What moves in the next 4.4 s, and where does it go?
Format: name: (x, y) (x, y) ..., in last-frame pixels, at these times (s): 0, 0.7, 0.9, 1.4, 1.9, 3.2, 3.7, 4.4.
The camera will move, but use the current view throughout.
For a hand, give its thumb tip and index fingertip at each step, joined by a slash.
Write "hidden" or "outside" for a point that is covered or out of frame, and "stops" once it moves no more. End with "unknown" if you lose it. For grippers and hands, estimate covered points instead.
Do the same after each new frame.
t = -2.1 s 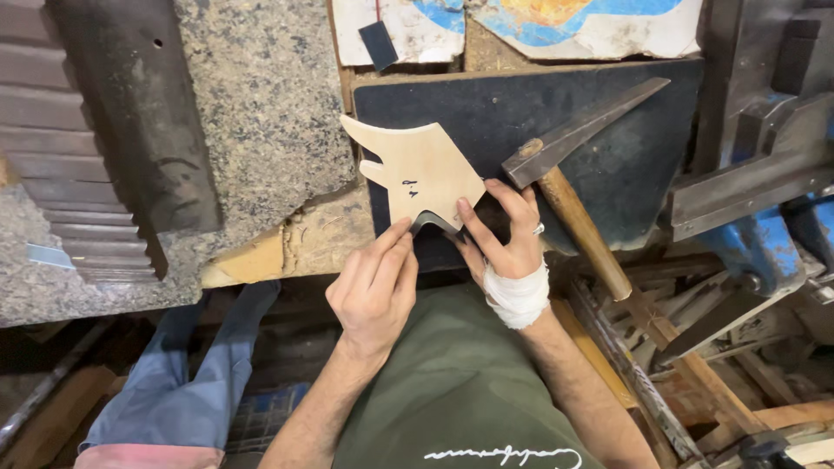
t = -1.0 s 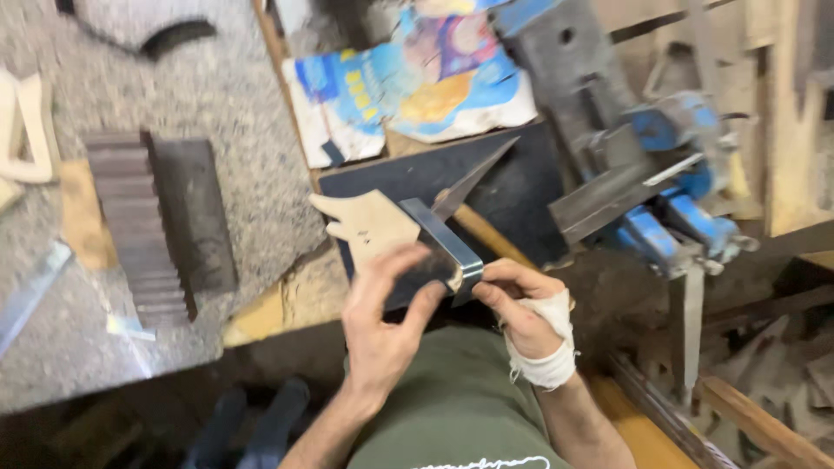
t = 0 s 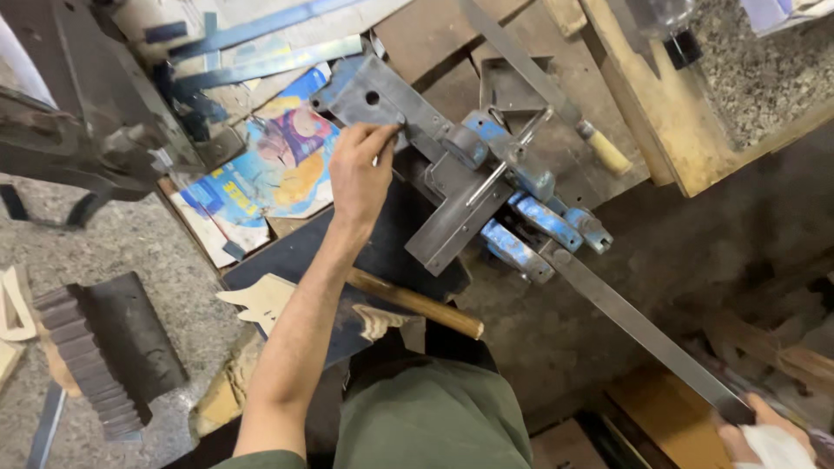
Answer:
bent blue steel strip: (396, 128) (415, 126) (413, 125) (408, 178) (400, 258) (307, 319) (309, 318) (314, 316)
pointed plywood template: (263, 300) (263, 300) (263, 300) (263, 300) (263, 300) (300, 293) (304, 291) (318, 286)
left hand: (397, 143)/(400, 130) (406, 140)/(414, 124) (394, 139)/(414, 120) (394, 120)/(411, 108) (397, 285)/(374, 268) (301, 346)/(290, 341) (305, 329)/(289, 319) (311, 325)/(298, 316)
right hand: (715, 415)/(733, 394) (687, 401)/(702, 391) (680, 399)/(694, 393) (678, 407)/(694, 390) (477, 293)/(491, 263) (337, 327)/(318, 306) stops

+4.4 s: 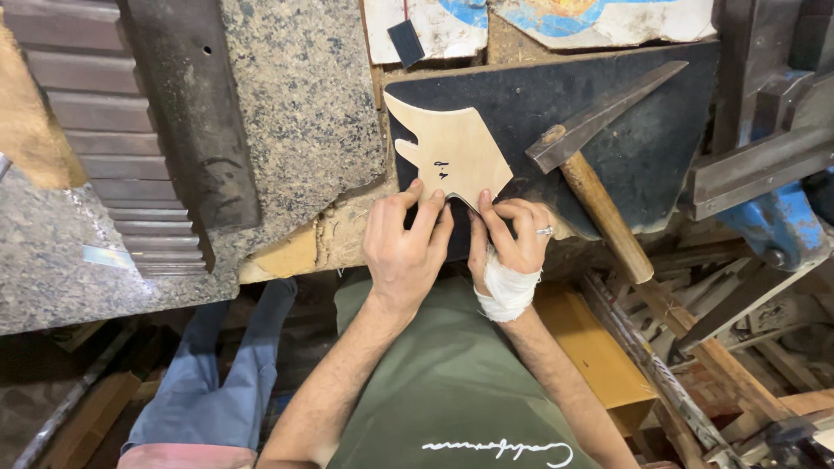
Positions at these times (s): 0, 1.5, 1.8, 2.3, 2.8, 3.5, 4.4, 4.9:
bent blue steel strip: (455, 197) (358, 324) (190, 335) outside outside outside (804, 342) (766, 297)
pointed plywood template: (453, 151) (434, 200) stops
wooden-handled hammer: (586, 185) (568, 206) (555, 193) (539, 208) (470, 225) (422, 211) (768, 364) (826, 383)
left hand: (443, 208)/(439, 192) (319, 326)/(336, 306) (167, 334)/(168, 313) outside (14, 13)/outside outside (786, 347)/(783, 332) (770, 304)/(746, 289)
right hand: (476, 214)/(480, 194) (553, 233)/(580, 190) (536, 236)/(561, 183) (517, 242)/(522, 195) (450, 268)/(459, 235) (391, 264)/(424, 206) (736, 372)/(781, 360) (788, 392)/outside

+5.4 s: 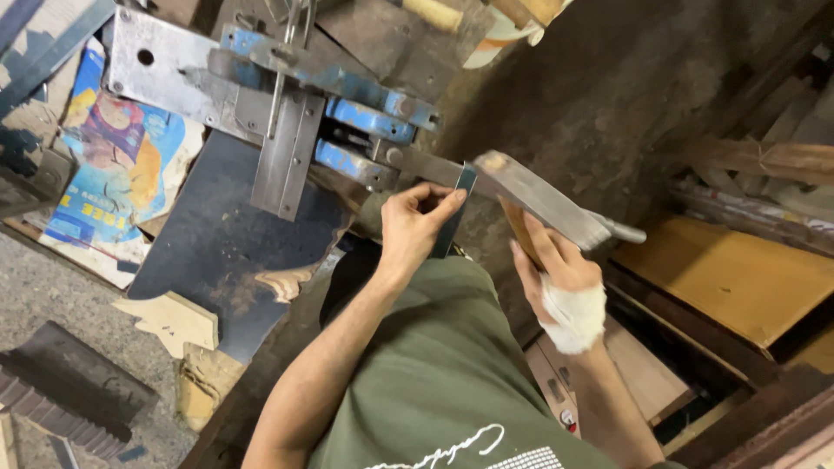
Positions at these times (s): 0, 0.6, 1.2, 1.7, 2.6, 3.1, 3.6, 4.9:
bent blue steel strip: (463, 186) (462, 188) (464, 179) (459, 172) (251, 270) (180, 354) (208, 332) (222, 323)
pointed plywood template: (172, 320) (172, 320) (172, 320) (172, 320) (172, 320) (172, 320) (169, 313) (200, 299)
wooden-handled hammer: (521, 224) (523, 221) (512, 220) (521, 212) (385, 267) (286, 256) (301, 274) (301, 274)
left hand: (459, 195)/(455, 196) (454, 200)/(448, 196) (457, 197)/(452, 191) (456, 186)/(448, 183) (259, 294)/(249, 267) (184, 378)/(166, 367) (211, 356)/(198, 344) (223, 343)/(206, 331)
right hand: (515, 243)/(526, 207) (518, 246)/(535, 205) (511, 244)/(525, 207) (511, 232)/(523, 198) (392, 313)/(380, 263) (273, 328)/(236, 294) (247, 356)/(211, 298) (264, 326)/(228, 295)

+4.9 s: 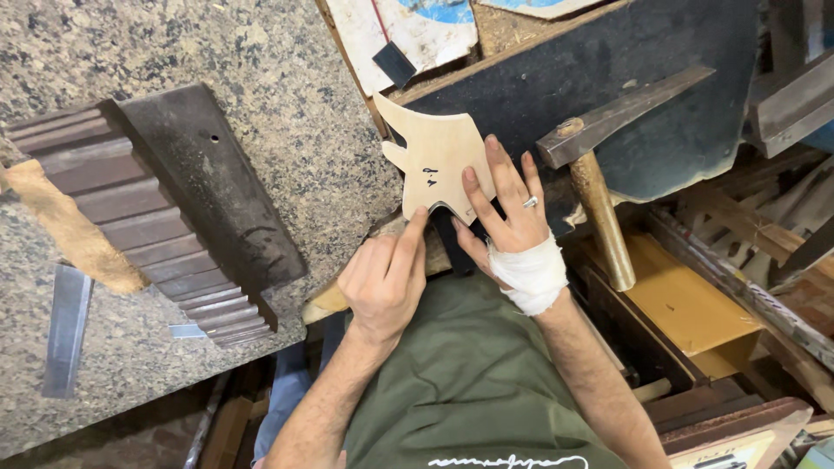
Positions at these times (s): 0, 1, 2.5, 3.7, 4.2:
bent blue steel strip: (439, 205) (435, 203) (818, 220) outside outside
pointed plywood template: (439, 158) (436, 158) (533, 148) stops
wooden-handled hammer: (589, 185) (589, 185) (802, 277) outside (794, 212)
left hand: (417, 232)/(419, 209) (421, 213)/(416, 190) (762, 240)/(800, 230) (782, 119)/(810, 100) (786, 115)/(797, 99)
right hand: (457, 221)/(465, 167) (447, 229)/(461, 169) (769, 281)/(768, 272) (812, 237)/outside (767, 226)/(797, 204)

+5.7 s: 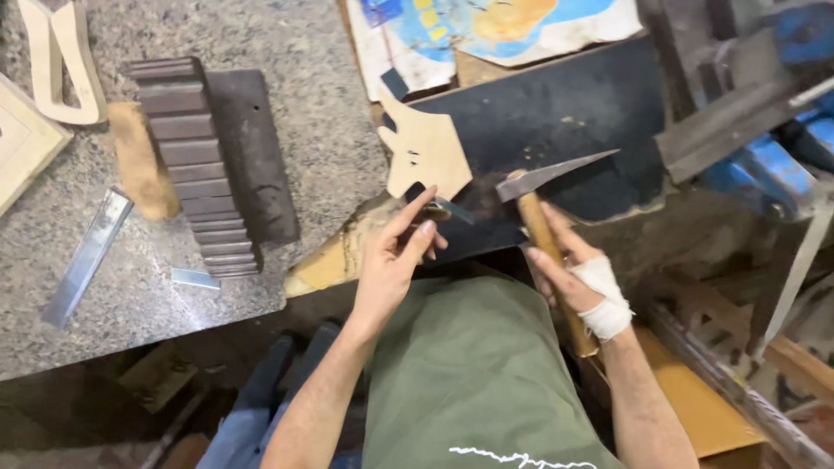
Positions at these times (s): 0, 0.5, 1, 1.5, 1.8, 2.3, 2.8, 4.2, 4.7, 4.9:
bent blue steel strip: (440, 206) (414, 178) (416, 184) (415, 187) (417, 187) (454, 219) (609, 131) outside (716, 90) (698, 143)
pointed plywood template: (424, 152) (407, 130) stops
wooden-handled hammer: (538, 227) (532, 209) stops
long steel lever of the bending machine: (788, 276) (788, 276) (788, 276) (788, 276) (788, 276) (788, 276) (788, 276) (708, 286) outside outside
left hand: (431, 228)/(435, 193) (403, 195)/(398, 195) (403, 196)/(397, 194) (399, 198)/(394, 178) (401, 199)/(396, 182) (427, 218)/(431, 201) (583, 172)/(591, 146) outside (701, 140)/(708, 103) (685, 200)/(674, 168)
right hand: (530, 255)/(539, 203) (423, 211)/(432, 161) (433, 204)/(436, 169) (430, 203)/(436, 173) (430, 201)/(438, 171) (466, 243)/(466, 231) (749, 251)/(789, 231) (709, 339)/(724, 333) (738, 212)/(754, 182) (725, 160)/(719, 150)

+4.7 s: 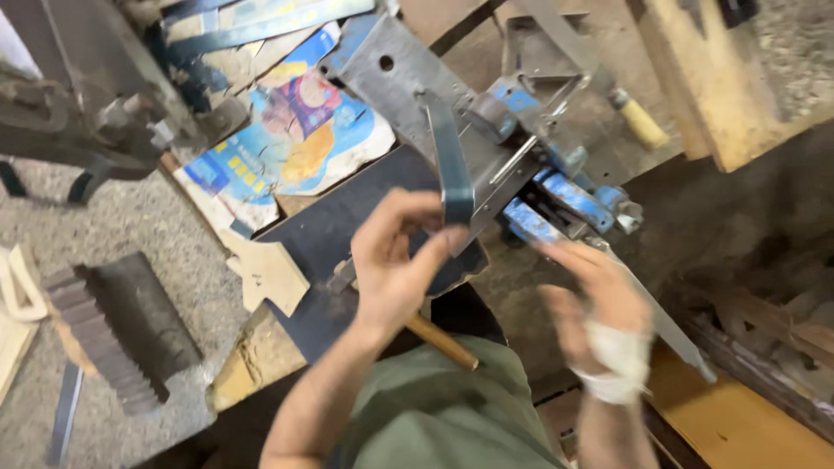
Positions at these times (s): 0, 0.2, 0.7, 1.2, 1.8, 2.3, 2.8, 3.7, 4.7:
bent blue steel strip: (456, 195) (446, 245) (421, 186) (431, 77) (449, 69) (433, 62) (331, 260) (296, 288) (308, 287)
pointed plywood template: (268, 272) (268, 272) (268, 272) (268, 272) (268, 272) (268, 272) (268, 272) (293, 259) (306, 257)
long steel lever of the bending machine: (658, 319) (658, 319) (658, 319) (660, 302) (660, 314) (669, 305) (662, 321) stops
left hand: (459, 238)/(447, 209) (459, 292)/(438, 267) (390, 214)/(409, 189) (410, 87)/(420, 68) (421, 71)/(439, 58) (411, 88)/(410, 63) (321, 297)/(337, 260) (286, 300)/(269, 284) (303, 289)/(290, 279)
right hand: (545, 284)/(557, 253) (460, 261)/(459, 251) (612, 266)/(650, 233) (687, 360)/(720, 346) (690, 363)/(714, 363) (695, 360)/(717, 355) (386, 299)/(378, 269) (320, 293)/(309, 266) (323, 293)/(317, 266)

